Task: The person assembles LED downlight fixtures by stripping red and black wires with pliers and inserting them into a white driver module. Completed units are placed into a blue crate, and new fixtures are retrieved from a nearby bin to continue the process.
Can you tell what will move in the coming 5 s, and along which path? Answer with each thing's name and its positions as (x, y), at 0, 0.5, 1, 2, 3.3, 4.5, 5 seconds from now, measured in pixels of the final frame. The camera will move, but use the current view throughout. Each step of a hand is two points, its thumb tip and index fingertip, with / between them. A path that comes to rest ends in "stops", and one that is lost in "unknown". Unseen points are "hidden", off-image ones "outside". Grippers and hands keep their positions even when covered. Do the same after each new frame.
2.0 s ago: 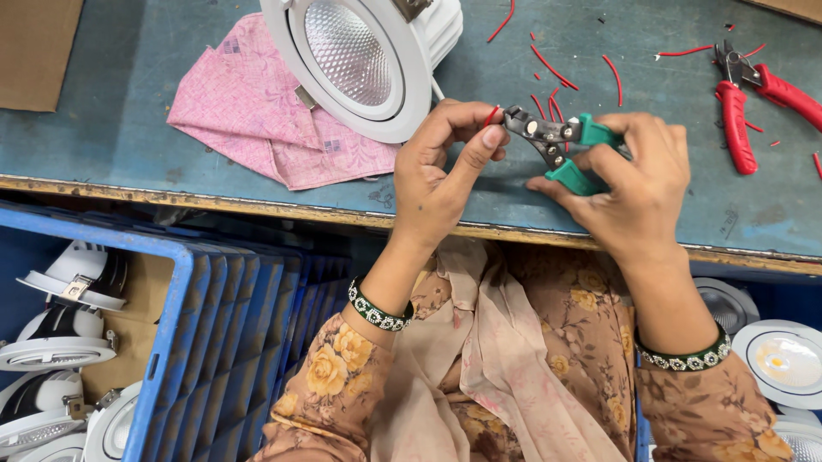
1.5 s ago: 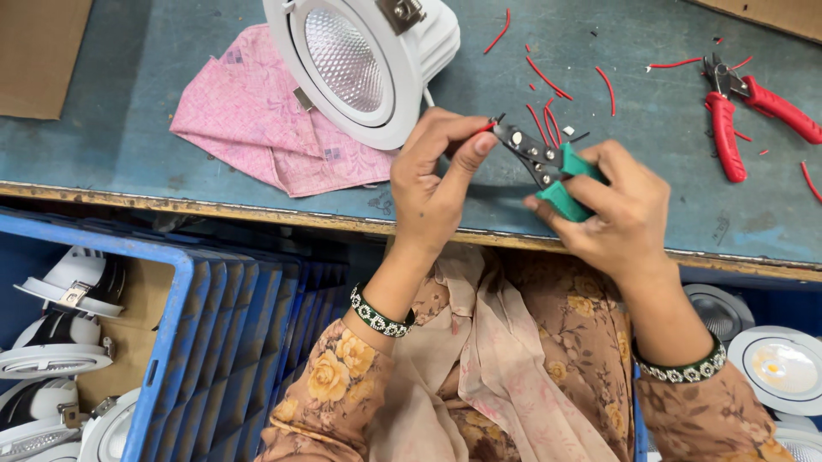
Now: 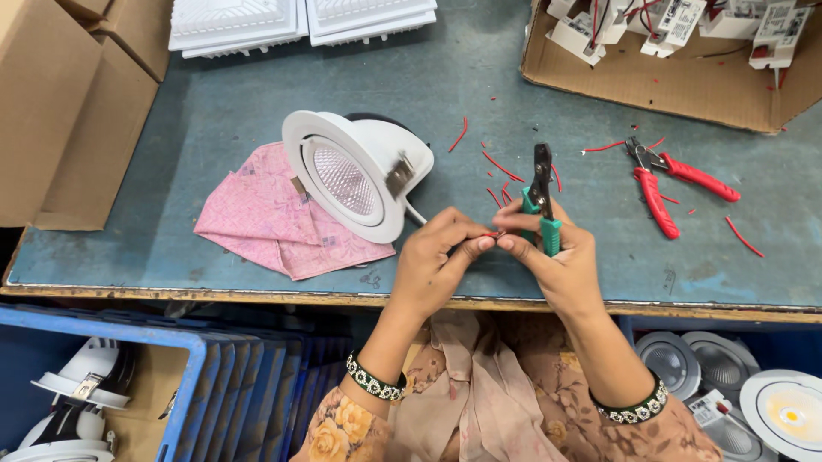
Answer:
green-handled wire stripper: (542, 199) (544, 190) (556, 187) (521, 215) (521, 229) (513, 250) (513, 251)
left hand: (486, 241)/(487, 232) (481, 232)/(481, 222) (459, 221)/(458, 212) (459, 222)/(461, 216) (460, 223)/(461, 217) (452, 228)/(462, 230) (452, 229)/(466, 228)
right hand: (500, 243)/(500, 222) (503, 232)/(507, 225) (539, 211)/(523, 216) (559, 234)/(527, 208) (511, 250)/(552, 244) (513, 277)/(515, 288) (516, 283)/(500, 269)

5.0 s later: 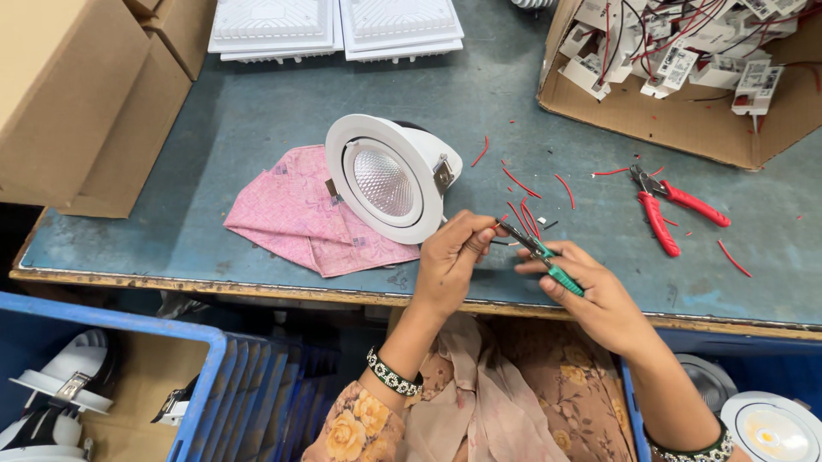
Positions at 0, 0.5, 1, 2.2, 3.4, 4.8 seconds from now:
green-handled wire stripper: (542, 254) (581, 211) (589, 210) stops
left hand: (491, 230)/(502, 230) (489, 230)/(503, 227) (504, 240)/(506, 238) (512, 247)/(504, 247) (509, 239)/(494, 238) (493, 239)/(491, 233)
right hand: (543, 284)/(527, 272) (562, 243)/(571, 217) (523, 235)/(514, 226) (568, 242)/(566, 242) (575, 224)/(572, 230) (795, 106)/(774, 106)

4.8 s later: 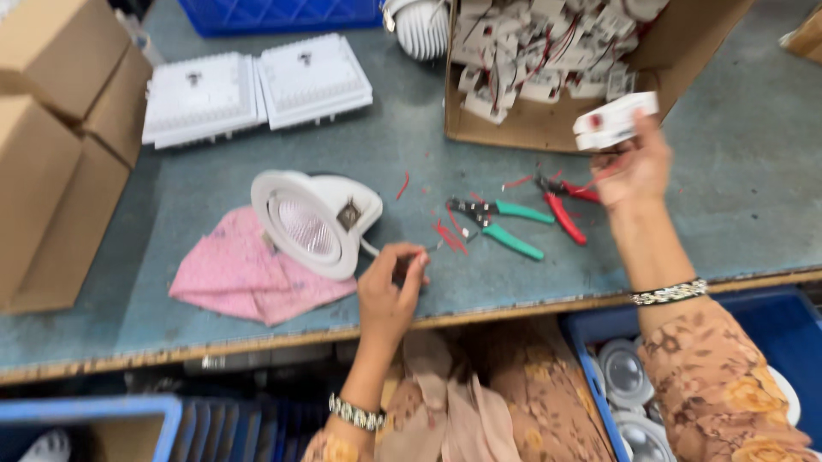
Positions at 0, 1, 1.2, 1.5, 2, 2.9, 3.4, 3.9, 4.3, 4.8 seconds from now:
white LED driver module: (615, 122) (464, 227) (461, 228) (457, 228) (455, 229) (451, 228) (449, 229) (448, 230) (446, 229) (441, 228)
right hand: (640, 112)/(628, 114) (469, 253)/(459, 208) (465, 252)/(459, 207) (461, 256)/(458, 206) (463, 259)/(458, 204) (453, 257)/(458, 202) (451, 258)/(457, 204) (448, 257)/(459, 206) (446, 258)/(458, 209) (447, 254)/(444, 211)

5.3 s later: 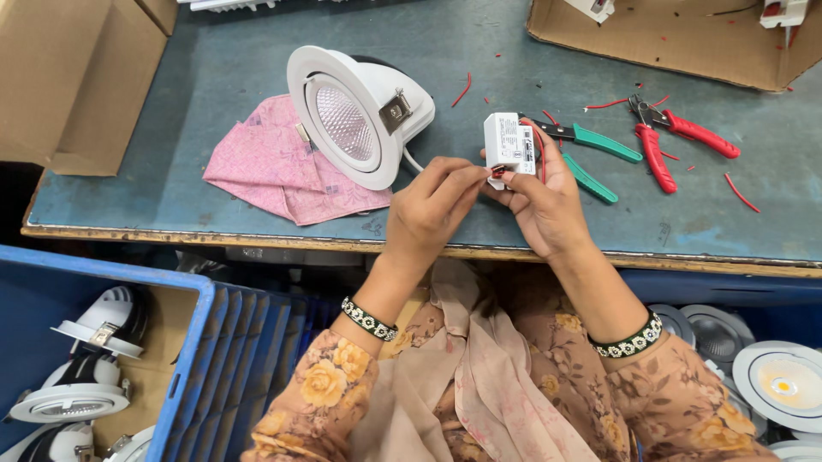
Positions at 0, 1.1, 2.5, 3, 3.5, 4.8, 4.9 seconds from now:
left hand: (478, 183)/(480, 168) (477, 187)/(484, 172) (473, 191)/(486, 174) (472, 189)/(487, 173) (482, 189)/(490, 178) stops

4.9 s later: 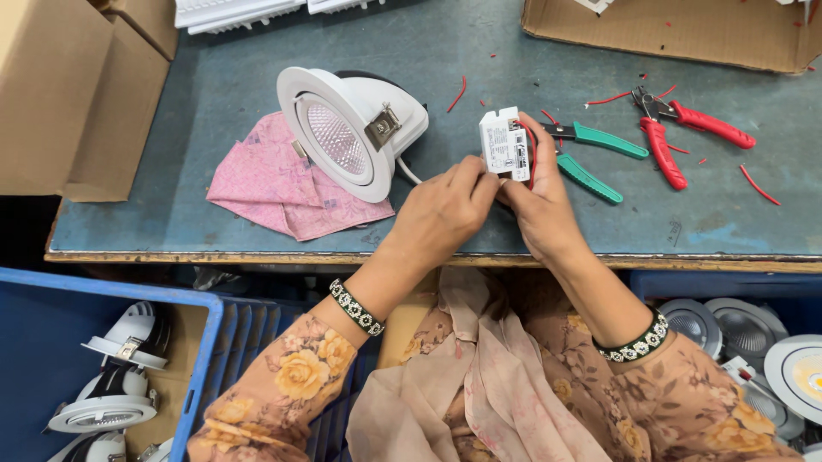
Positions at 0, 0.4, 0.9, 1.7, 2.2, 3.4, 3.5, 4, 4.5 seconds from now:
white round LED downlight with cable: (348, 132) (348, 132) (348, 132) (327, 138) (305, 139) (363, 109) (449, 84) (679, 281) (798, 384)
white LED driver module: (505, 145) (511, 145) (511, 146) (505, 156) (453, 95) (414, 19) hidden hidden hidden
left hand: (481, 195)/(484, 181) (477, 192)/(471, 172) (460, 202)/(451, 187) (368, 199)/(382, 219) (356, 200)/(373, 219) (405, 188)/(411, 208) (412, 186)/(413, 205) unknown
right hand: (499, 181)/(519, 115) (515, 188)/(528, 114) (514, 187)/(531, 113) (486, 175)/(495, 141) (426, 115)/(434, 54) (377, 85)/(413, 66) (471, 61)/(502, 50) unknown

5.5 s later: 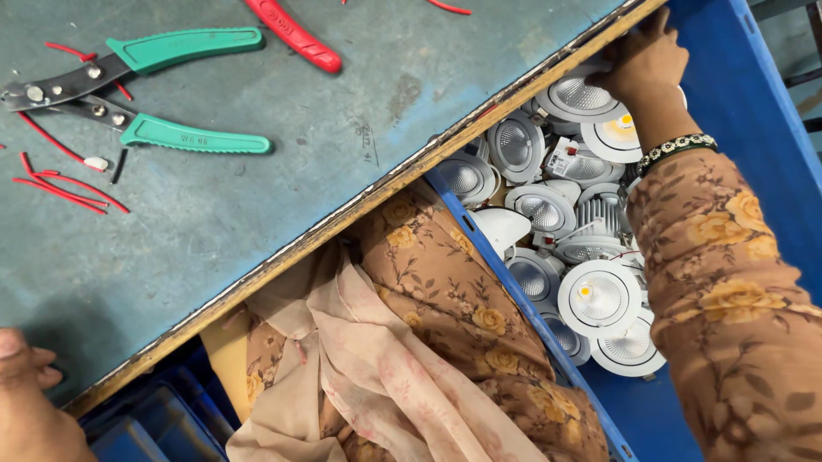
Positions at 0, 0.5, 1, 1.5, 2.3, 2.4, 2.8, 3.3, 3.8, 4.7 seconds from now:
white round LED downlight with cable: (578, 92) (585, 114) stops
left hand: (19, 343)/(44, 350) (29, 344)/(31, 341) (50, 318)/(46, 327) outside/(10, 399) outside outside outside outside outside outside
right hand: (589, 87)/(615, 38) (603, 60)/(629, 17) (612, 139)/(615, 142) (369, 183)/(372, 179) (343, 260)/(346, 251) (349, 259)/(351, 248) (346, 265)/(350, 254) (341, 280)/(342, 263) (340, 296)/(342, 281) (343, 298)/(343, 286)

